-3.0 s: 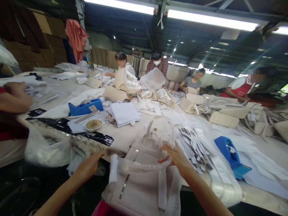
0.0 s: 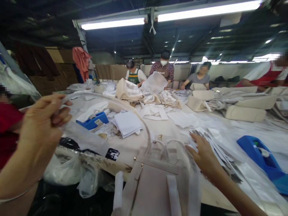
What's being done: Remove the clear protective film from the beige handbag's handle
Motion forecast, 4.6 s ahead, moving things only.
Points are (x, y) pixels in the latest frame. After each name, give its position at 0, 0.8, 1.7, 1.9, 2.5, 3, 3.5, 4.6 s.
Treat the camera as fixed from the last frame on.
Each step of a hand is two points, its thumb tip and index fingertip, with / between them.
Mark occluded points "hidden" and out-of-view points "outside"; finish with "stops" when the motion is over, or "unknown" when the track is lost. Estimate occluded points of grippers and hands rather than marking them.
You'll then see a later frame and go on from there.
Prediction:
beige handbag with film-wrapped straps: (154, 189) (156, 192) (158, 209) (159, 208) outside (156, 206) (155, 204) (161, 202)
left hand: (78, 104)/(75, 99) (151, 136)/(152, 131) (159, 157)/(161, 161) (170, 144)/(168, 140) (186, 131)/(178, 115) (169, 120)/(169, 126) (165, 134)/(166, 136) (143, 189)/(145, 183)
right hand: (186, 146)/(188, 138) (200, 173)/(199, 173) (223, 125)/(220, 111) (215, 119)/(209, 108) (201, 116)/(195, 106) (204, 143)/(207, 148) (207, 112)/(204, 107) outside/(195, 199)

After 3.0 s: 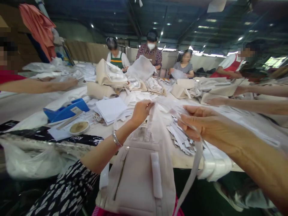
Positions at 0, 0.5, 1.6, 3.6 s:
beige handbag with film-wrapped straps: (137, 174) (137, 174) (143, 173) (147, 142)
left hand: (152, 104)/(152, 109) (149, 118)/(150, 119) (127, 165)/(130, 161) (148, 146)/(154, 141)
right hand: (179, 117)/(182, 121) (185, 91)/(183, 87) (169, 177)/(171, 166) unknown

